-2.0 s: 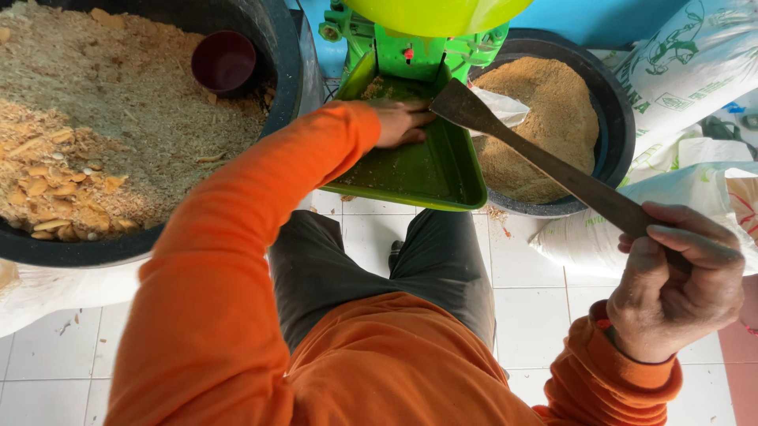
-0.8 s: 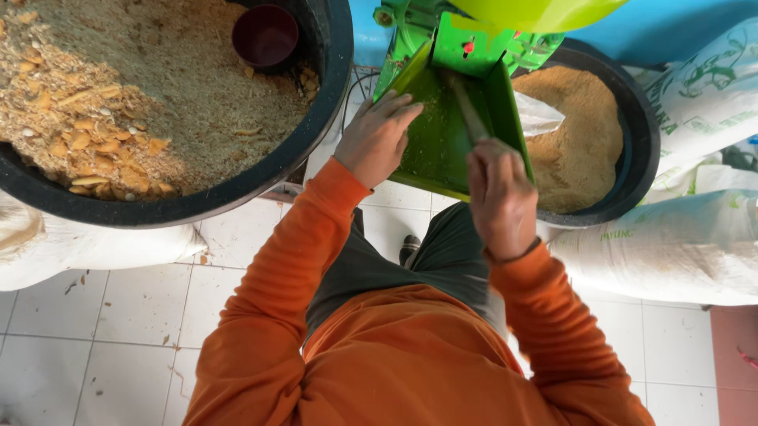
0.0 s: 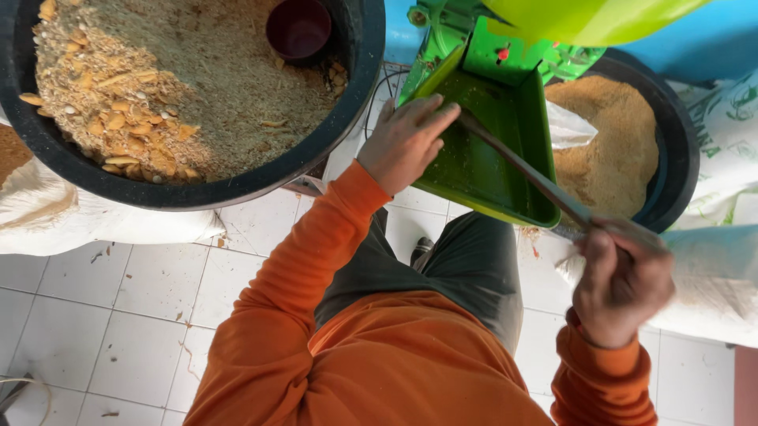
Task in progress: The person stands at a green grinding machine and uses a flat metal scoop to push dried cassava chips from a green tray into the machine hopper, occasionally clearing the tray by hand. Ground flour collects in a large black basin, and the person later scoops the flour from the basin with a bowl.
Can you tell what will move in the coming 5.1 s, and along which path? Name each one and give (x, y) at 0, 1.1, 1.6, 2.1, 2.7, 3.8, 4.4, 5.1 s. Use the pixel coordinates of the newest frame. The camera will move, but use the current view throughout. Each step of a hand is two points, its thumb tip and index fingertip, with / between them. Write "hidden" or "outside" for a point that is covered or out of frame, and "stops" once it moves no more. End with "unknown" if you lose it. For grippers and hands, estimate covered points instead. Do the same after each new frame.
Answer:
flat brown spatula scoop: (534, 176) (303, 86) (270, 80) (191, 83) (218, 128) (227, 133) (224, 123) (222, 120)
dark bowl with maroon inside: (300, 30) (300, 30) (300, 30) (300, 30) (289, 26) (256, 32) (278, 68) (257, 30)
left hand: (440, 143)/(455, 108) (313, 95)/(327, 89) (283, 123)/(289, 127) (197, 129)/(201, 134) (238, 149)/(240, 154) (249, 152)/(241, 151) (246, 147)/(235, 142) (247, 151)/(225, 132)
right hand: (601, 240)/(614, 243) outside unknown

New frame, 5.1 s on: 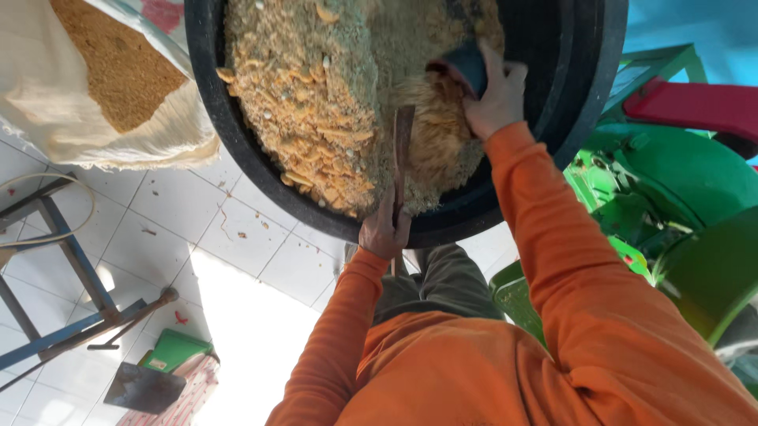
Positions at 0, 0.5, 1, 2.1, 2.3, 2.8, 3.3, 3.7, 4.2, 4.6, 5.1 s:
flat brown spatula scoop: (399, 187) (403, 190) (407, 192) (411, 192) (409, 192) (399, 175) (399, 145) (422, 122) stops
dark bowl with maroon inside: (461, 69) (450, 86) hidden (468, 105) (472, 110) (479, 120) (490, 138) (511, 178) (587, 307) (579, 324) (583, 322)
left hand: (404, 212)/(391, 184) (405, 213)/(392, 186) (405, 215)/(393, 189) (407, 214)/(396, 189) (407, 213)/(396, 188) (405, 202)/(391, 174) (421, 183)/(409, 155) (504, 171)/(509, 124) (598, 300)/(609, 260) (598, 303)/(613, 276) (583, 293)/(596, 266)
right hand: (463, 89)/(482, 25) (439, 105)/(431, 53) unknown

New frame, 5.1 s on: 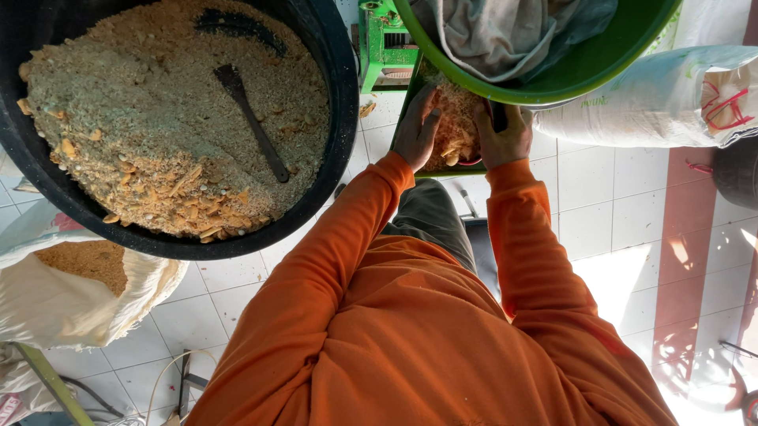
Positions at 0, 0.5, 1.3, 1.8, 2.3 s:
dark bowl with maroon inside: (483, 123) (493, 118) (504, 126) (518, 131) (517, 133)
left hand: (441, 106)/(437, 77) (441, 130)/(433, 102) (427, 150)/(439, 124) (431, 152)/(442, 133) (434, 126)/(429, 95)
right hand: (479, 109)/(496, 90) (474, 118)/(499, 87) (472, 145)/(515, 126) (486, 154)/(553, 135) (473, 162)/(549, 140)

